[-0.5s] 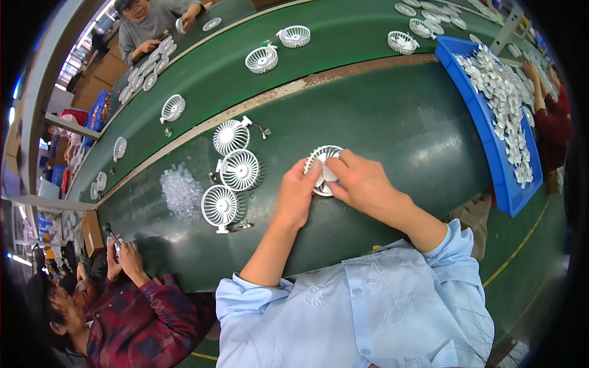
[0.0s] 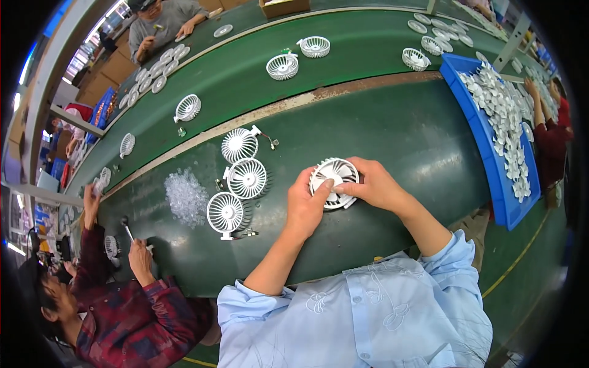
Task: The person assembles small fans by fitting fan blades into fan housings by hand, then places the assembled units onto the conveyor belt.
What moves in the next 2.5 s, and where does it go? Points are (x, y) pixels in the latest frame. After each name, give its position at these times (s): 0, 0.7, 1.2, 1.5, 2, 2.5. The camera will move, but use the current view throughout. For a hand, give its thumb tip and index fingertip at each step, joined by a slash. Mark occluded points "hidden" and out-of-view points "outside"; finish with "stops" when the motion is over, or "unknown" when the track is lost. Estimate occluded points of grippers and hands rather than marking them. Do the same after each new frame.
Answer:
white fan housing with blade: (334, 183) (390, 45) stops
pair of empty white fan housings: (298, 57) (298, 57) (316, 55) (309, 73) (293, 147) (293, 147)
right hand: (342, 184)/(343, 163) (361, 69)/(363, 72) (325, 55)/(321, 51) (326, 65)/(311, 57) (440, 132)/(444, 113) (518, 197)/(524, 196)

